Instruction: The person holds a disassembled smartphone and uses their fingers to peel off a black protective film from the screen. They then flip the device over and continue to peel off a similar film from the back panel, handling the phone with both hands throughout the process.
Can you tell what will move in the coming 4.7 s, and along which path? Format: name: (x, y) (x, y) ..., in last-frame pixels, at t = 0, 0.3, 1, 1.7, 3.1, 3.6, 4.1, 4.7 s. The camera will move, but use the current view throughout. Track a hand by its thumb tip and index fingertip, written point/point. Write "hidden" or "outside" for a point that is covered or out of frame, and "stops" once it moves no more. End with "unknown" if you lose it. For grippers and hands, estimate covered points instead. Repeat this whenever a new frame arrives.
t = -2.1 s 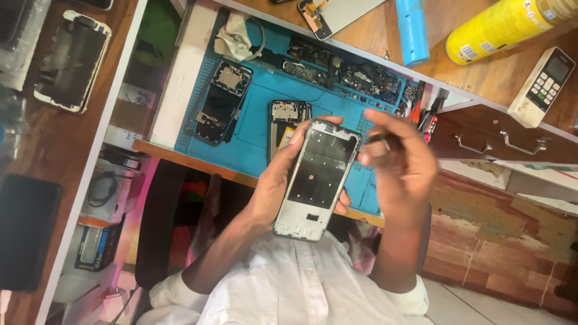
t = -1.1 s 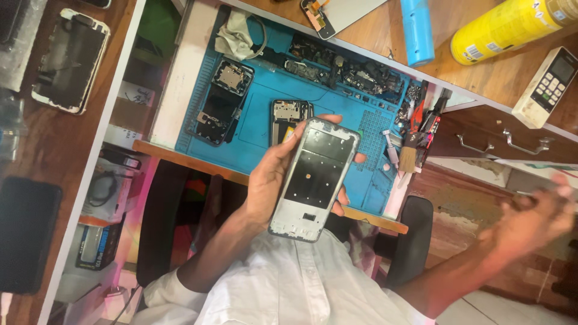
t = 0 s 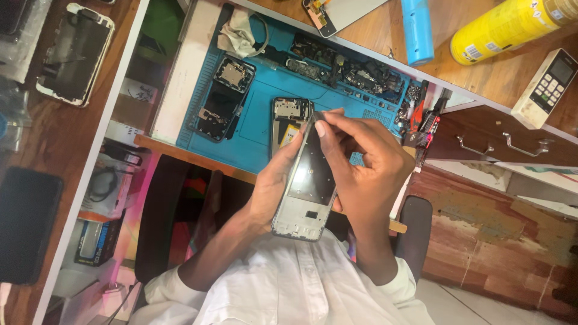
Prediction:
silver and black smartphone frame: (308, 178) (308, 178) (306, 175) (306, 152) (308, 147) (314, 150) (304, 151) (317, 157)
left hand: (293, 133)/(331, 119) (295, 131)/(333, 120) (291, 131)/(331, 130) (285, 107)/(320, 92) (292, 102)/(320, 91) (303, 103)/(329, 92) (293, 96)/(332, 84) (297, 126)/(318, 87)
right hand: (322, 128)/(330, 114) (325, 128)/(333, 115) (317, 128)/(322, 115) (290, 174)/(291, 157) (296, 186)/(281, 183) (322, 173)/(307, 167) (440, 126)/(447, 127) (371, 135)/(358, 137)

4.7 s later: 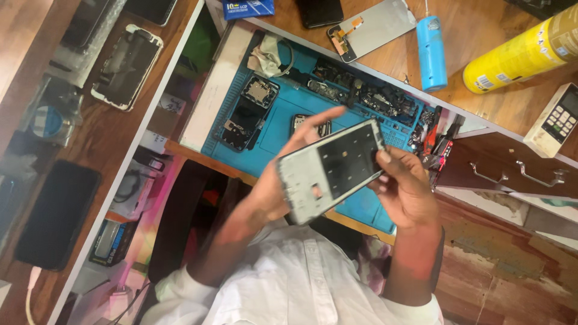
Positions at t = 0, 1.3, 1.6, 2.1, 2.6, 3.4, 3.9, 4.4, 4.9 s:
left hand: (317, 139)/(336, 106) (345, 189)/(320, 129) (344, 189)/(320, 132) (334, 192)/(322, 136) (341, 200)/(322, 145) (338, 199)/(322, 145) (334, 198)/(320, 144) (338, 197)/(318, 145) (329, 194)/(318, 146)
right hand: (384, 154)/(372, 156) (311, 150)/(317, 137) (309, 151)/(315, 137) (305, 164)/(304, 149) (307, 168)/(307, 152) (304, 171)/(305, 156) (299, 186)/(299, 173) (302, 195)/(300, 182) (303, 196)/(303, 181)

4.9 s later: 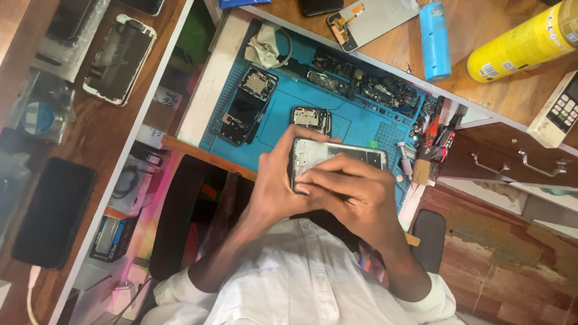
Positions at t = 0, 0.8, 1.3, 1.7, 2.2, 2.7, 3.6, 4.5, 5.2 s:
silver and black smartphone frame: (340, 170) (345, 168) (348, 168) (346, 169) (345, 171) (312, 167) (324, 181) (322, 191) (320, 179)
left hand: (331, 188)/(319, 139) (348, 197)/(328, 139) (346, 196)/(322, 137) (343, 191)/(319, 138) (347, 211)/(337, 135) (280, 127)/(322, 97) (300, 137)/(336, 108) (305, 135)/(345, 123) (307, 129)/(346, 129)
right hand: (304, 190)/(303, 175) (329, 153)/(332, 137) (316, 150)/(323, 134) (311, 158)/(308, 141) (430, 166)/(427, 157) (554, 204)/(561, 206) (333, 142)/(343, 123) (326, 157)/(326, 139) (328, 152)/(331, 137)

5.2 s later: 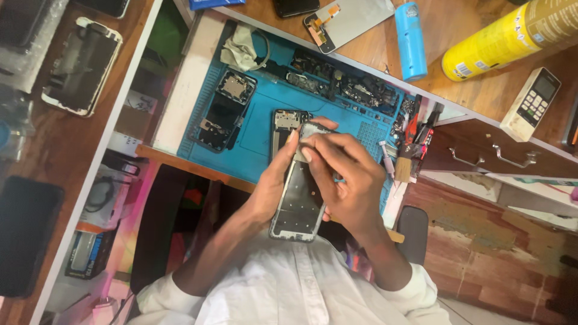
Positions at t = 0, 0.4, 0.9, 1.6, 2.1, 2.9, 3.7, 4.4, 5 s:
silver and black smartphone frame: (303, 182) (309, 179) (300, 169) (309, 168) (307, 172) (300, 175) (302, 180) (304, 184) (302, 168)
small thin metal scraper: hidden hidden hidden (314, 132) (312, 112) hidden (316, 136) (308, 125) hidden
left hand: (288, 133)/(328, 131) (293, 129)/(330, 126) (277, 116)/(318, 112) (279, 111)/(329, 103) (285, 120)/(331, 138) (278, 118)/(321, 113) (280, 125)/(327, 118) (285, 131)/(328, 147) (279, 114)/(320, 106)
right hand: (310, 155)/(313, 140) (308, 163)/(309, 150) (285, 200)/(282, 186) (321, 143)/(327, 125) (318, 123)/(323, 105) (304, 141)/(303, 127) (320, 144)/(324, 128) (312, 134)/(321, 117) (291, 176)/(291, 163)

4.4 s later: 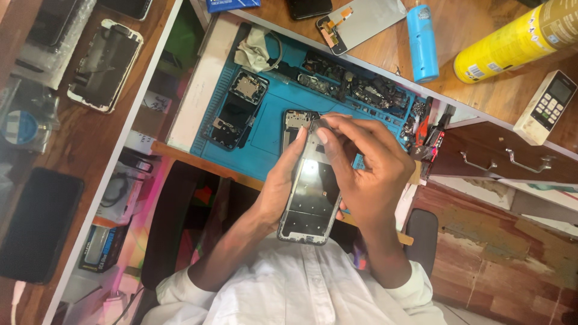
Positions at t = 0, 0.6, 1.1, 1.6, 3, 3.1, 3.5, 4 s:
silver and black smartphone frame: (313, 182) (312, 167) (310, 156) (302, 148) (313, 152) (314, 152) (319, 152) (327, 156)
left hand: (296, 130)/(337, 148) (291, 114)/(331, 107) (279, 101)/(321, 92) (274, 96)/(305, 86) (289, 96)/(321, 92) (291, 96)/(323, 94) (288, 93)/(335, 83) (292, 94)/(346, 88)
right hand: (322, 133)/(332, 117) (301, 175)/(301, 162) (295, 180)/(296, 164) (290, 194)/(289, 179) (310, 201)/(296, 193) (316, 198)/(298, 190) (392, 166)/(392, 152) (431, 137)/(448, 136)

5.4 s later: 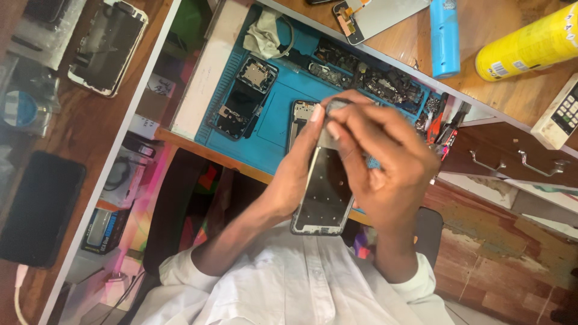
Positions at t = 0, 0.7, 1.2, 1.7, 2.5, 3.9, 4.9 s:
silver and black smartphone frame: (327, 169) (319, 166) (321, 157) (331, 159) (335, 158) (324, 154) (326, 169)
left hand: (313, 106)/(357, 105) (294, 104)/(334, 104) (298, 93)/(341, 92) (318, 94)/(358, 98) (320, 94)/(361, 95) (280, 124)/(327, 87) (275, 148)/(333, 120)
right hand: (333, 123)/(338, 114) (294, 213)/(294, 198) (301, 223)/(292, 208) (305, 213)/(298, 202) (350, 182)/(334, 174) (379, 137)/(386, 124) (337, 135)/(349, 126)

